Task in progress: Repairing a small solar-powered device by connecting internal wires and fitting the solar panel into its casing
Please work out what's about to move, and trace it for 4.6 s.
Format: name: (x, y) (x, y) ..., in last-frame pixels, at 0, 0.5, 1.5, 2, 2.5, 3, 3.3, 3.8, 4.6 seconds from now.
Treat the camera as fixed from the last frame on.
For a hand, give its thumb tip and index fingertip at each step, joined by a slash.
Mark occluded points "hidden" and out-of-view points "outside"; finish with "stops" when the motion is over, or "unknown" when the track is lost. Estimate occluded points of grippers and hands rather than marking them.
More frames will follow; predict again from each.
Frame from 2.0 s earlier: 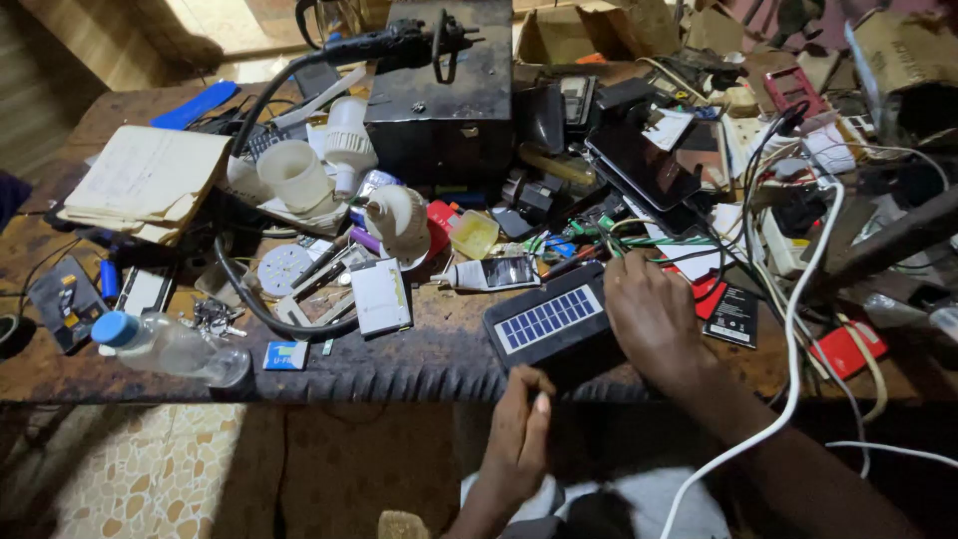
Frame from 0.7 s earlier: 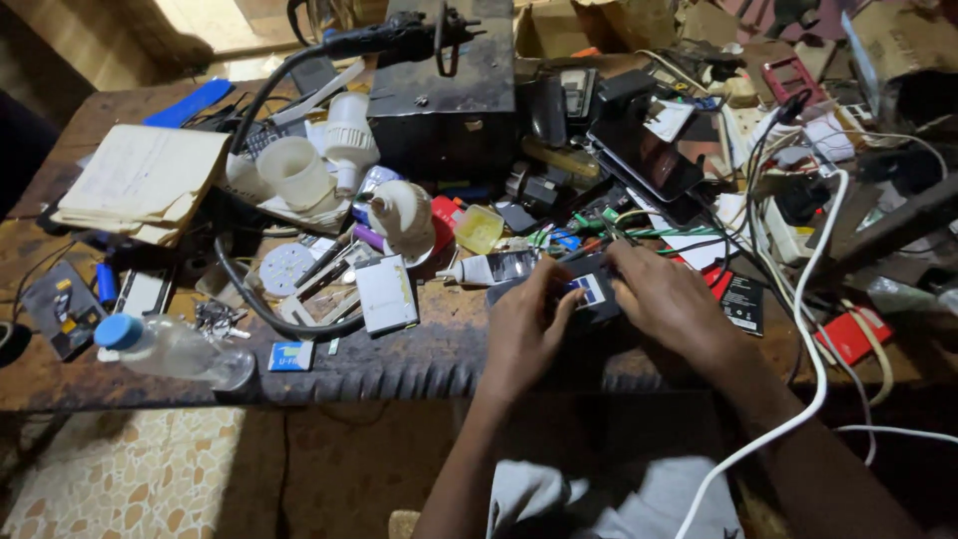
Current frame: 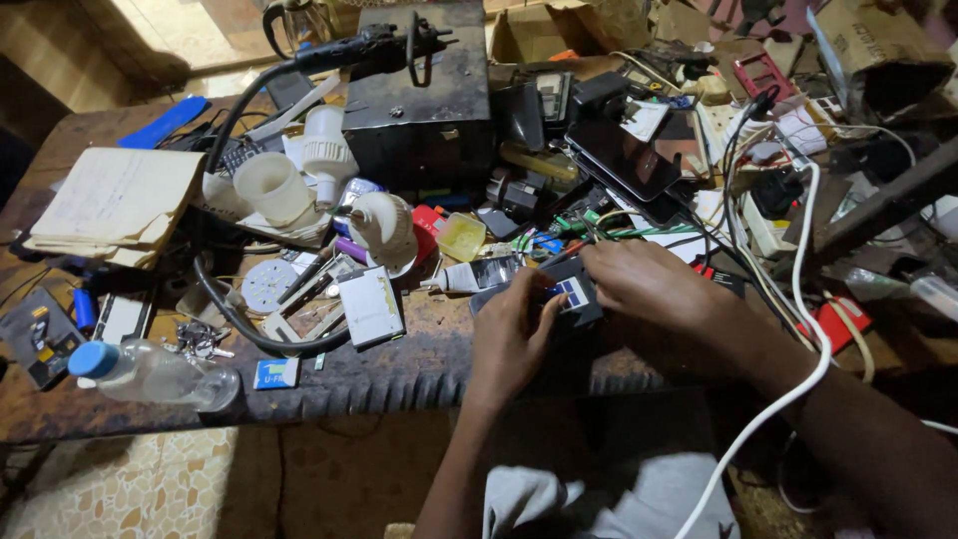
left hand: (566, 300)/(552, 285) (524, 267)/(529, 255) (587, 286)/(584, 277) (597, 290)/(594, 280) (609, 293)/(609, 281) (611, 301)/(611, 290) (612, 298)/(613, 287) (612, 295)/(610, 279) (620, 303)/(618, 289)
right hand: (597, 287)/(594, 273) (618, 285)/(608, 268) (622, 294)/(619, 285) (602, 296)/(600, 280) (611, 293)/(603, 283) (613, 298)/(604, 292) (617, 303)/(610, 295) (611, 299)/(610, 282) (613, 303)/(610, 296)

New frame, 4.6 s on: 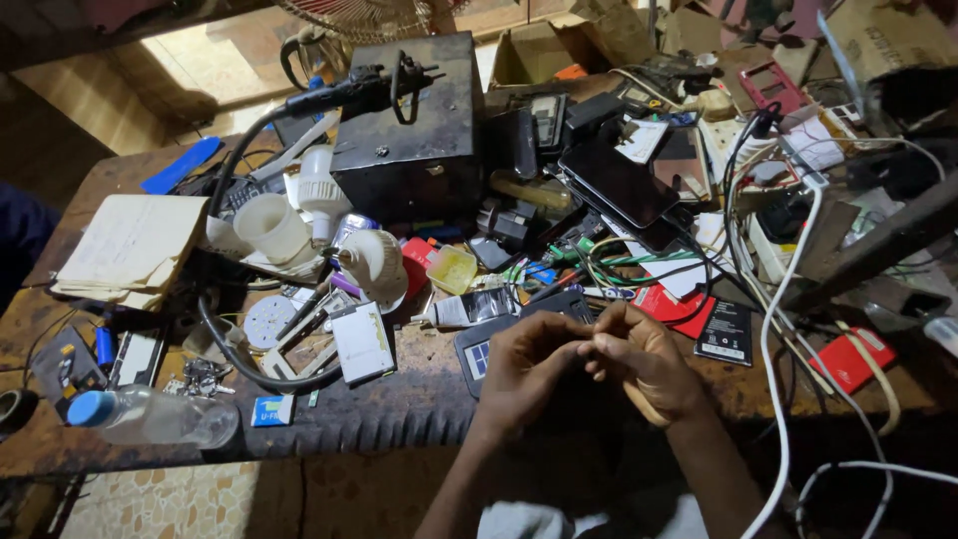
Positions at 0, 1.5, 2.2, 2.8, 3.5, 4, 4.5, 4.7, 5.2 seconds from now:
left hand: (593, 346)/(591, 331) (533, 388)/(484, 326) (532, 389)/(486, 329) (532, 387)/(489, 328) (535, 389)/(488, 330) (534, 388)/(491, 330) (533, 389)/(483, 327) (538, 390)/(485, 324) (535, 387)/(491, 324)
right hand: (598, 338)/(596, 330) (587, 317)/(589, 299) (590, 313)/(592, 304) (583, 313)/(574, 302) (586, 327)/(569, 314) (585, 324)/(580, 316) (612, 334)/(596, 313) (621, 347)/(596, 311) (621, 352)/(595, 311)

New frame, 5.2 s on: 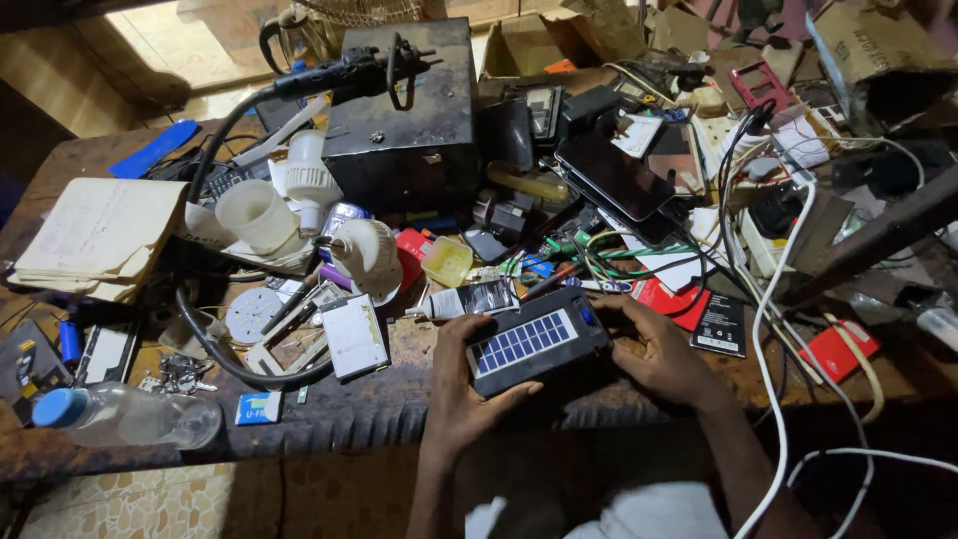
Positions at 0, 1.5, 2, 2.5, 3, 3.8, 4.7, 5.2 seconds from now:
right hand: (617, 347)/(592, 306) (612, 345)/(591, 306) (603, 335)/(579, 305) (602, 337)/(579, 306) (612, 340)/(582, 303) (602, 335)/(580, 301) stops

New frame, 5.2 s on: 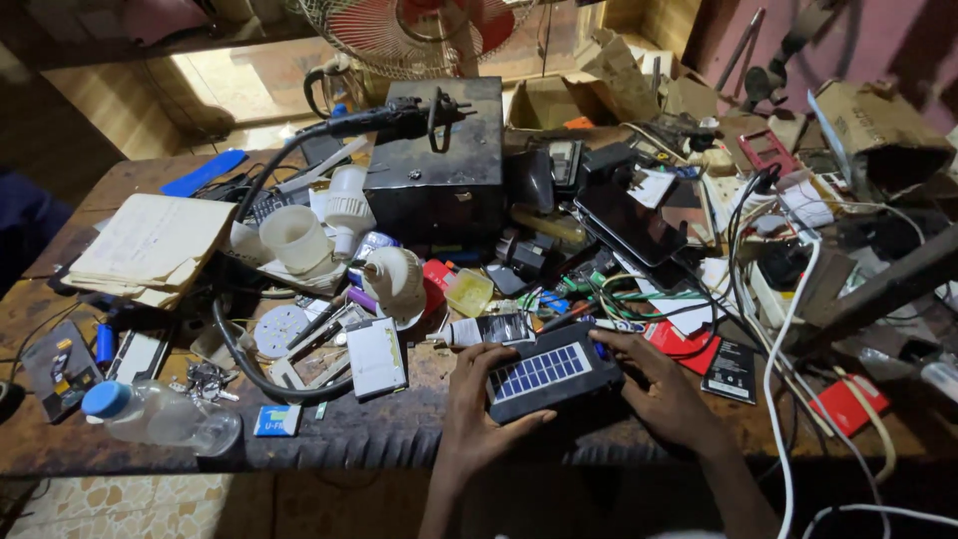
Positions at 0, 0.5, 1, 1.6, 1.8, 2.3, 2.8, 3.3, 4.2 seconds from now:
right hand: (613, 375)/(592, 336) (615, 372)/(591, 335) (611, 372)/(593, 334) (596, 391)/(590, 333) (596, 390)/(592, 333) (600, 387)/(597, 334) (602, 386)/(598, 332) (619, 369)/(598, 333) (619, 368)/(600, 336)

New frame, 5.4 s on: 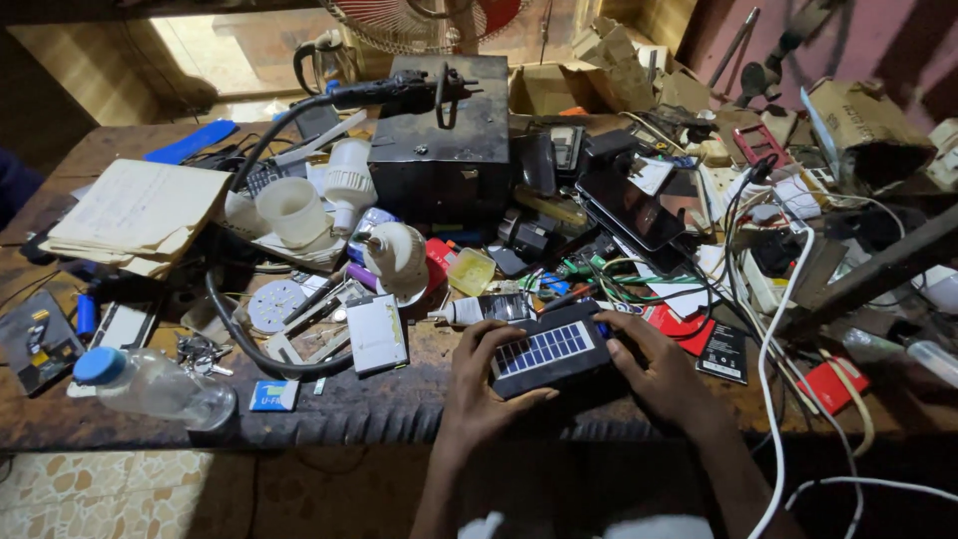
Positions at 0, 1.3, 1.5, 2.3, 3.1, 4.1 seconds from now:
right hand: (613, 343)/(597, 317) (624, 340)/(601, 317) (623, 338)/(602, 318) (627, 338)/(606, 306) (624, 338)/(603, 317) (600, 371)/(610, 311)

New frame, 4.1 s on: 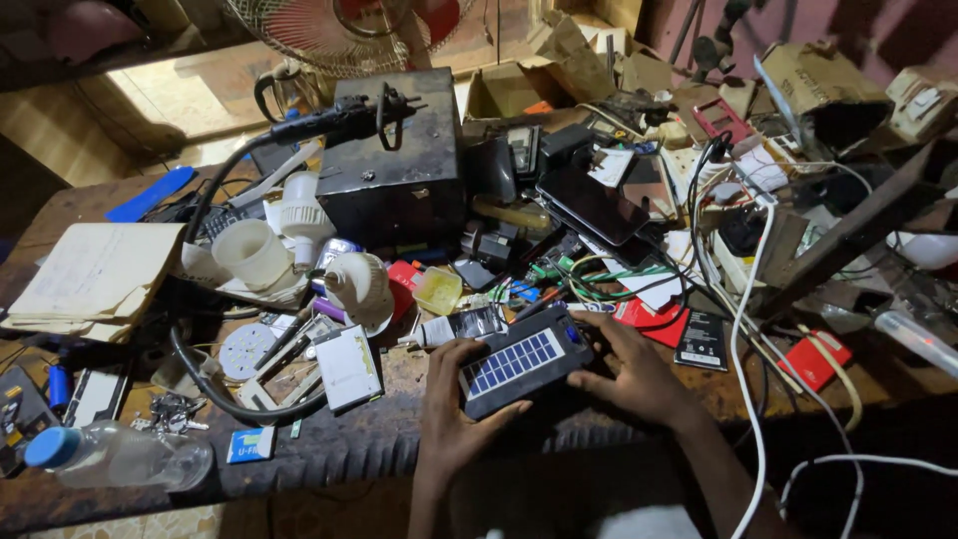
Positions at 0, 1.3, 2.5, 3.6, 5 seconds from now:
left hand: (525, 402)/(482, 345) (526, 402)/(486, 347) (525, 403)/(487, 347) (524, 405)/(505, 362) (525, 405)/(505, 365)

